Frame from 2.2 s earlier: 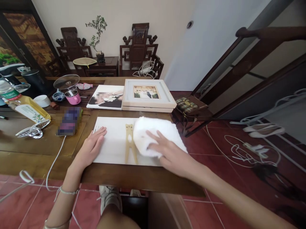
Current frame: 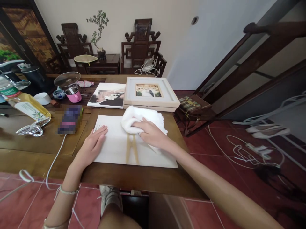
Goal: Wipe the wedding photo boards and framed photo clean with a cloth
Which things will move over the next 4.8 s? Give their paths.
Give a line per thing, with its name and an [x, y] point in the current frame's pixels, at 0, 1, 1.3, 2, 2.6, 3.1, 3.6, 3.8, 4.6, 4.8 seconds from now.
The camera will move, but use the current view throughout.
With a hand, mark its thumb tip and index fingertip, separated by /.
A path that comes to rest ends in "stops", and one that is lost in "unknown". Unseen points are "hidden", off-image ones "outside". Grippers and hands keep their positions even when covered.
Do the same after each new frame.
white cloth: [142, 121] [132, 121] [130, 159] [118, 148] [126, 121] [136, 117] [165, 160] [158, 128] [156, 129] [151, 126]
left hand: [105, 136]/[110, 131] [105, 136]/[110, 131] [106, 137]/[110, 131] [100, 138]/[103, 122] [104, 138]/[109, 131] stops
right hand: [143, 134]/[127, 130] [126, 134]/[115, 130] [124, 187]/[113, 181] [104, 172]/[102, 169] [123, 134]/[110, 132] [137, 128]/[124, 125] [191, 189]/[166, 193] [173, 148]/[153, 145] [161, 149]/[143, 144] [148, 142]/[133, 134]

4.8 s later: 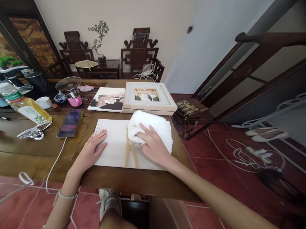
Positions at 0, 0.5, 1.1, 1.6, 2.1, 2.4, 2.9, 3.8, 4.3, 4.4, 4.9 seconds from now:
white cloth: [151, 130] [143, 158] [127, 134] [158, 135] [161, 166] [149, 134] [125, 130] [111, 121] [158, 127] [149, 127] [139, 154]
left hand: [108, 144]/[109, 134] [107, 144]/[109, 134] [106, 142]/[110, 134] [106, 143]/[109, 134] [106, 143]/[109, 133] [106, 143]/[110, 134] [103, 141]/[109, 132] [105, 142]/[110, 134] [103, 141]/[108, 133] [101, 139]/[105, 130] [100, 139]/[100, 129]
right hand: [147, 145]/[133, 137] [164, 183]/[138, 184] [122, 154]/[113, 152] [166, 155]/[149, 150] [184, 199]/[159, 201] [160, 156]/[139, 151] [121, 148]/[109, 144] [107, 127]/[97, 128] [156, 141]/[142, 133] [149, 144]/[134, 137] [158, 179]/[137, 178]

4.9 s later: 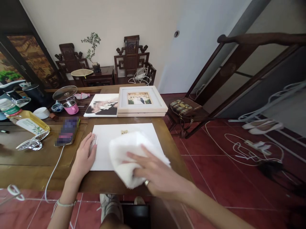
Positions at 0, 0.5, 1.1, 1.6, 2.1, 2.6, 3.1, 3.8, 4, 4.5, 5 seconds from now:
white cloth: [135, 157] [159, 144] [141, 147] [161, 162] [162, 163] [161, 149] [163, 160] stops
dark wedding photo board with white back and stand: [124, 144] [127, 148] [117, 152] [139, 120] [113, 159] [89, 160] [84, 151] [77, 138] [74, 125] [91, 118] [91, 118]
light close-up wedding photo board: [103, 105] [103, 105] [103, 105] [103, 105] [103, 105] [103, 105] [102, 105] [95, 101] [95, 96] [92, 102] [99, 105]
left hand: [96, 145]/[95, 135] [89, 142]/[89, 135] [25, 151]/[54, 129] [94, 164]/[96, 151] [91, 180]/[92, 166] [74, 185]/[71, 168] unknown
right hand: [150, 179]/[132, 180] [171, 168]/[154, 167] [136, 165]/[126, 166] [147, 131]/[152, 124] [142, 135]/[142, 134] [157, 171]/[158, 176] [105, 118]/[102, 111] [105, 101]/[102, 101] [108, 96]/[103, 96] [101, 105]/[99, 102] [104, 114]/[102, 114]

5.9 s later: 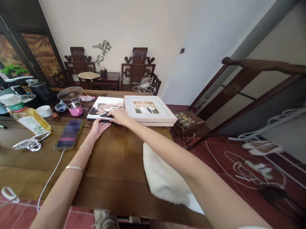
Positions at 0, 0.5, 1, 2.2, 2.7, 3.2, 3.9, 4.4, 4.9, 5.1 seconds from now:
white cloth: [165, 179] [165, 179] [165, 179] [165, 179] [165, 179] [170, 168] [182, 173] [189, 155] [179, 152] [193, 146]
framed wedding photo with golden arch: [146, 108] [146, 108] [146, 108] [152, 95] [141, 145] [102, 172] [105, 173] [108, 174] [120, 168] [121, 168]
left hand: [102, 117]/[104, 116] [105, 116]/[102, 117] [103, 116]/[102, 117] [104, 132]/[99, 127] [99, 133]/[103, 132] [76, 163]/[78, 159] unknown

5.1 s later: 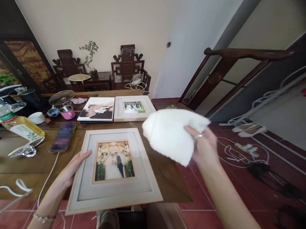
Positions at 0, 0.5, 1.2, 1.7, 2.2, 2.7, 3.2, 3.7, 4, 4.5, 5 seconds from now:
white cloth: [173, 134] [150, 144] [149, 135] [144, 126] [146, 146] [140, 123] [148, 174] [140, 128] [152, 181] [139, 124] [144, 172]
framed wedding photo with golden arch: [114, 162] [119, 158] [121, 153] stops
left hand: [94, 151]/[94, 151] [97, 149]/[91, 145] [104, 153]/[107, 143] [102, 152]/[105, 142] [102, 152]/[105, 141] [103, 152]/[106, 142] [103, 152]/[104, 141] [102, 153]/[105, 141] [102, 153]/[105, 141] [97, 153]/[105, 140] [96, 152]/[105, 140]
right hand: [183, 127]/[190, 123] [158, 159]/[147, 153] [162, 150]/[148, 150] [150, 137]/[137, 134] [144, 166]/[136, 166] [136, 136]/[129, 131] [147, 200]/[126, 194] [136, 142]/[127, 137] [149, 208]/[135, 207] [135, 138]/[127, 133] [164, 192]/[145, 194]

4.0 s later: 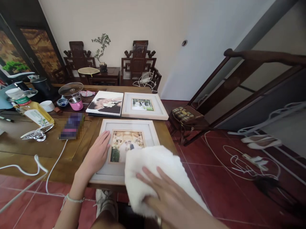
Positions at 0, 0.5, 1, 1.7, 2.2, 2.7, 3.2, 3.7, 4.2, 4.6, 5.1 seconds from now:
white cloth: [159, 178] [149, 121] [152, 168] [154, 146] [152, 135] [155, 163] [148, 127] [152, 177] [146, 120] [146, 168] [144, 124]
left hand: [110, 145]/[113, 133] [104, 144]/[113, 133] [103, 144]/[113, 133] [104, 143]/[112, 132] [102, 146]/[114, 134] stops
right hand: [156, 203]/[140, 199] [144, 134]/[135, 128] [174, 189]/[153, 188] [158, 164]/[143, 164] [153, 151]/[138, 142] [150, 183]/[136, 179] [145, 141]/[133, 133] [143, 203]/[128, 194] [141, 133]/[131, 126] [140, 196]/[125, 188] [139, 137]/[129, 130]

